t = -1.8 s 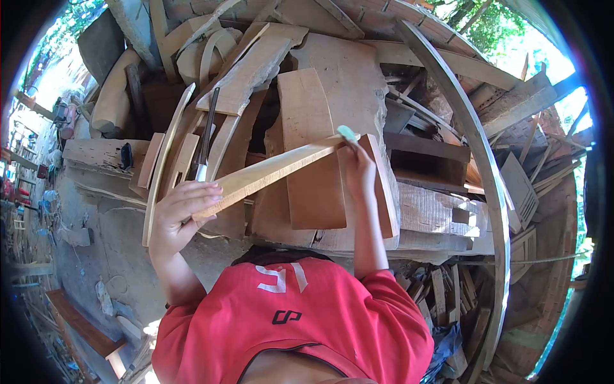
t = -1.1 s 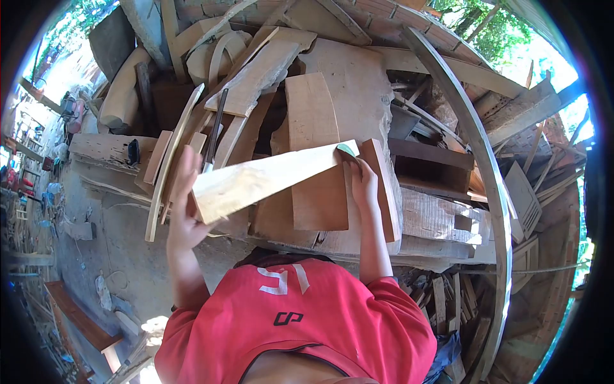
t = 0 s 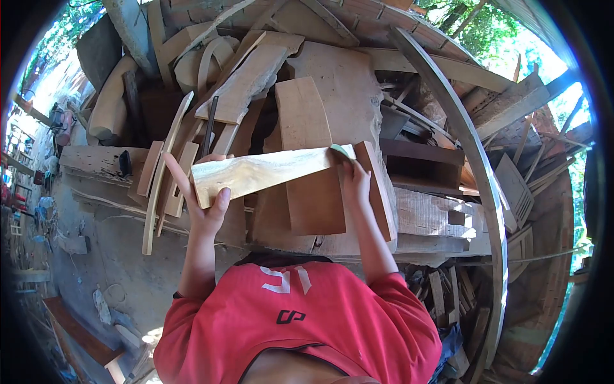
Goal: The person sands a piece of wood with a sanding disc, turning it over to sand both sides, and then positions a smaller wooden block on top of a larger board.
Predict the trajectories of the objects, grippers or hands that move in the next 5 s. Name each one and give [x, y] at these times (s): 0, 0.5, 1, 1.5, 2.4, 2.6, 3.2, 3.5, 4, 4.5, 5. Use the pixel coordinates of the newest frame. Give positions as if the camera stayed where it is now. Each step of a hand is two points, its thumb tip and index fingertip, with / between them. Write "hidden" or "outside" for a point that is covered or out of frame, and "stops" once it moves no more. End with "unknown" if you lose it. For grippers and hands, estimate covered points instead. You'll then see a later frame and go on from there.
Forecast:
long pale tapered wood piece: [271, 169] [268, 160] [266, 159] [263, 159] [264, 153] [267, 155] [257, 161] [205, 143] [172, 153] [171, 167] [171, 168]
green sanding disc: [340, 153] [342, 148] [298, 152] [289, 155] [298, 150] [365, 151] [360, 155] [339, 152] [332, 149] [329, 151] [327, 150]
left hand: [228, 187]/[166, 152] [208, 166]/[165, 136] [203, 163]/[165, 139] [199, 159]/[165, 134] [198, 149]/[168, 122] [198, 152]/[169, 127] [170, 175]/[183, 173] [142, 198]/[153, 191] [141, 220]/[147, 209] [144, 222]/[150, 216] [142, 217]/[151, 225]
right hand: [337, 167]/[335, 160] [338, 159]/[338, 153] [310, 165]/[307, 155] [300, 170]/[295, 157] [311, 165]/[308, 151] [371, 159]/[371, 161] [368, 154]/[368, 154] [346, 151]/[349, 148] [336, 150]/[340, 148] [330, 152]/[335, 151] [328, 152]/[333, 153]

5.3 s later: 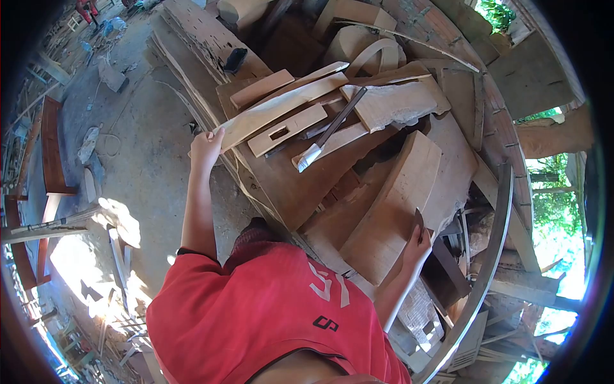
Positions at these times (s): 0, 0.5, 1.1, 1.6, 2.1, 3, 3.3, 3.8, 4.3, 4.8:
green sanding disc: [418, 223] [416, 221] [409, 223] [314, 167] [285, 150] [287, 157] stops
small reddish wooden block: [262, 88] [262, 88] [262, 88] [262, 88] [264, 88] [328, 190] [355, 265] [355, 260] [372, 242] [412, 166]
left hand: [222, 128]/[216, 139] [252, 134]/[237, 120] [270, 148]/[260, 136] [259, 122]/[256, 114] [244, 108]/[243, 89] [305, 209]/[305, 203] [334, 292]/[329, 274] [333, 298]/[348, 261] [339, 282]/[371, 243] [394, 196]/[413, 163]
right hand: [419, 226]/[418, 226] [416, 228]/[417, 225] [409, 233]/[412, 227] [316, 191]/[315, 175] [283, 173]/[276, 156] [316, 294]/[333, 281] [318, 312]/[351, 298] [326, 297]/[356, 279] [343, 281]/[370, 260] [400, 198]/[415, 179]

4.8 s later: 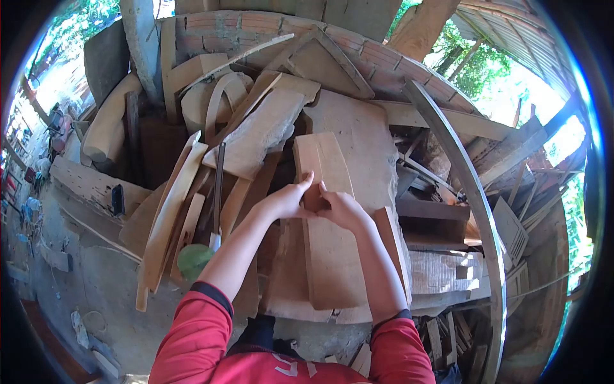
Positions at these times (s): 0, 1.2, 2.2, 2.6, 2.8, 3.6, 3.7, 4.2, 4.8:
small reddish wooden block: [311, 175] [339, 288] [317, 137] [335, 213] [347, 270] [333, 164] [330, 146] [336, 158] [360, 293]
left hand: [313, 219]/[308, 173] [338, 340]/[337, 292] [321, 182]/[316, 137] [336, 266]/[333, 213] [344, 323]/[344, 274] [338, 216]/[333, 167] [335, 194]/[329, 149] [341, 208]/[336, 162] [354, 342]/[357, 300]
right hand: [320, 216]/[321, 185] [345, 331]/[350, 303] [326, 176]/[326, 161] [341, 261]/[342, 240] [351, 317]/[353, 294] [341, 207]/[341, 196] [339, 186]/[338, 175] [345, 199]/[344, 188] [362, 340]/[366, 320]

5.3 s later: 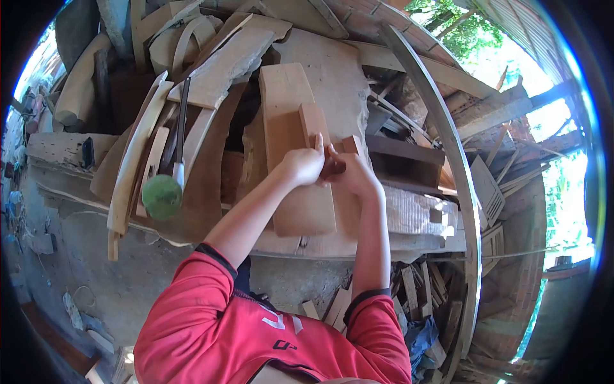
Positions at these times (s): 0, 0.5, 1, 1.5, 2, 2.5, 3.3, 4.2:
small reddish wooden block: [316, 131] [297, 64] [304, 156] [304, 211] [284, 82] [282, 72] [284, 222] [268, 68]
left hand: [322, 187]/[315, 135] [301, 107]/[297, 67] [305, 215]/[300, 161] [312, 266]/[303, 215] [292, 131]/[290, 87] [288, 118]/[286, 80] [297, 276]/[283, 228] [274, 110]/[267, 71]
right hand: [325, 177]/[323, 163] [307, 96]/[305, 86] [309, 206]/[310, 190] [320, 260]/[317, 237] [294, 122]/[293, 107] [289, 111]/[289, 99] [303, 272]/[298, 245] [275, 105]/[277, 90]

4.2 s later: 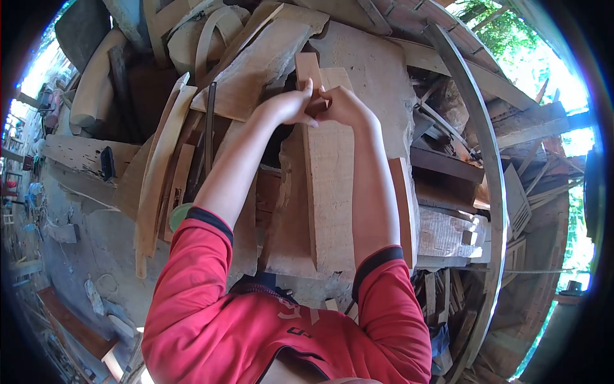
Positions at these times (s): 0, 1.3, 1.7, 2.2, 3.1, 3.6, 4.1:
small reddish wooden block: [309, 76] [329, 108] [321, 74] [350, 229] [339, 90] [346, 104] [373, 253]
left hand: [316, 127]/[307, 78] [331, 166]/[326, 114] [324, 124]/[321, 77] [338, 279]/[345, 236] [340, 145]/[343, 97] [346, 159]/[349, 115] [360, 299]/[372, 266]
right hand: [318, 122]/[319, 102] [336, 158]/[339, 140] [328, 121]/[331, 101] [346, 281]/[357, 253] [346, 139]/[345, 111] [355, 158]/[353, 127] [369, 300]/[378, 271]

